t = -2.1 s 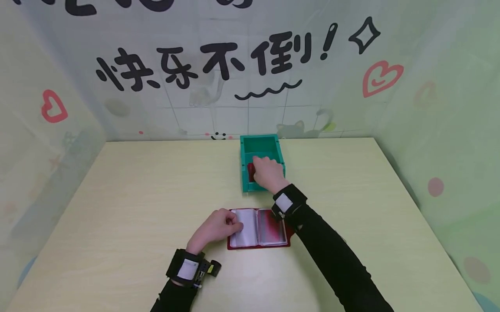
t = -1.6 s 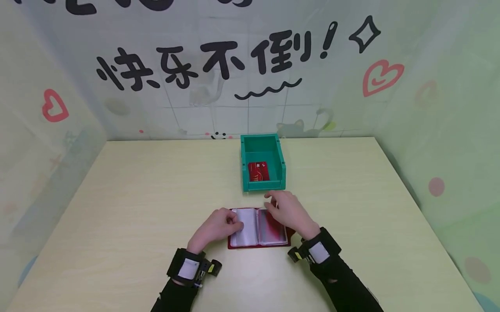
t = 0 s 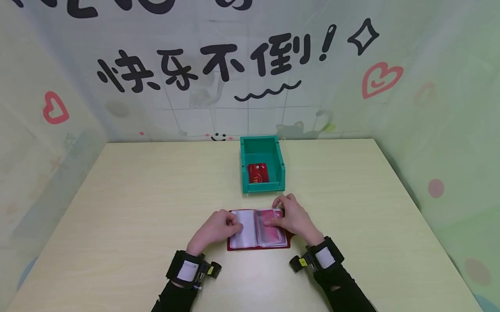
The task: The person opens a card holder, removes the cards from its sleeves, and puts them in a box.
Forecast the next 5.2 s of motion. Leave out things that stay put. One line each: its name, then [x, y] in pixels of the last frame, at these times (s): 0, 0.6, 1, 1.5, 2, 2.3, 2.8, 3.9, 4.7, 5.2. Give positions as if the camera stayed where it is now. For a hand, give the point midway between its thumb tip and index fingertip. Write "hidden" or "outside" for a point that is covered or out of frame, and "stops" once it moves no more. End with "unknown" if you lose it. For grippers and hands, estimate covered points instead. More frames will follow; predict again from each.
red VIP card: [270, 227] [270, 226] [268, 226] [268, 225] [264, 223] [248, 225] [248, 226] [251, 226] [264, 224] [269, 215]
right hand: [267, 213] [265, 212] [269, 208] [270, 205] [264, 204] [254, 213] [250, 218] [255, 218] [264, 216] [270, 207]

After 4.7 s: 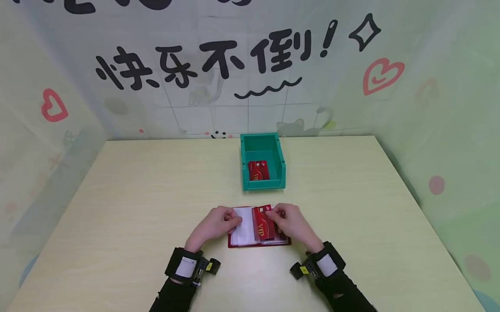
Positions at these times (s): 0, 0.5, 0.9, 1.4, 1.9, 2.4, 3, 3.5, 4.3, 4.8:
red VIP card: [264, 223] [270, 214] [271, 201] [267, 171] [260, 166] [258, 169] stops
right hand: [264, 214] [271, 206] [269, 186] [266, 159] [257, 153] [255, 162] [255, 169] [254, 168] [269, 214] [270, 212]

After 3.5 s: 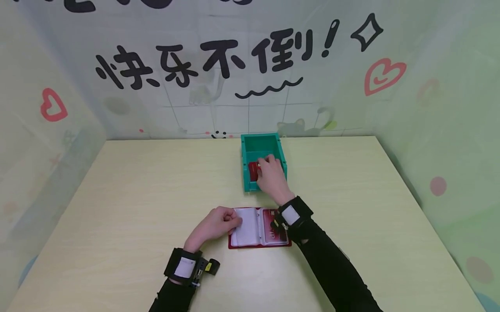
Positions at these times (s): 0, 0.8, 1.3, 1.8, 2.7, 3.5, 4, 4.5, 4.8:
left hand: [237, 222] [237, 221] [237, 222] [237, 218] [258, 219] stops
right hand: [254, 169] [269, 215] [271, 212] [271, 211] [271, 217] stops

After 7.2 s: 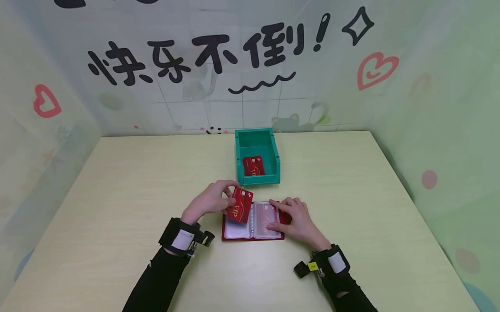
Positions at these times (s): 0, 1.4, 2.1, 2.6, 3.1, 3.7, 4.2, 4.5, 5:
red VIP card: [240, 205] [258, 163] [259, 166] [256, 167] stops
left hand: [236, 191] [250, 158] [261, 162] [261, 163] [262, 189] [252, 194] [248, 207] stops

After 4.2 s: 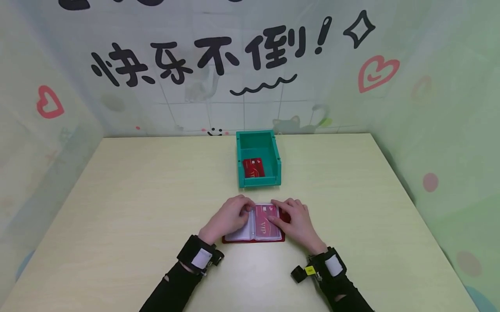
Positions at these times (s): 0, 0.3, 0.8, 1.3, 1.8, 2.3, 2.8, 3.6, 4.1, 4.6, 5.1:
red VIP card: [267, 221] [267, 221] [267, 221] [266, 221] [266, 221] [266, 221] [265, 221] [256, 220] [241, 215] [252, 171] [257, 164]
left hand: [249, 208] [251, 206] [251, 210] [250, 210] [250, 211] [249, 215] [251, 215] [247, 208] [237, 200] [247, 162] [255, 156]

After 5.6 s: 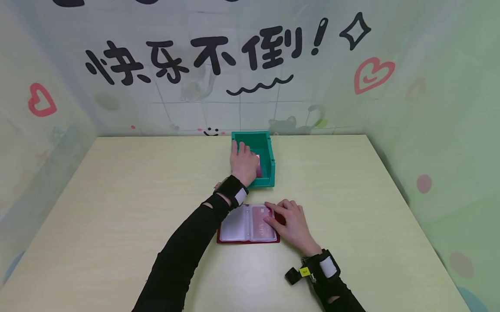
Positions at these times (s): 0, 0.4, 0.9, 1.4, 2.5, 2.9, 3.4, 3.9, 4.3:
red VIP card: hidden hidden hidden [263, 223] [262, 222] [262, 222] [260, 222] [255, 221] [248, 221]
left hand: [249, 161] [251, 169] [257, 182] [247, 195] [245, 212] [244, 213] [247, 214] [244, 213] [241, 212]

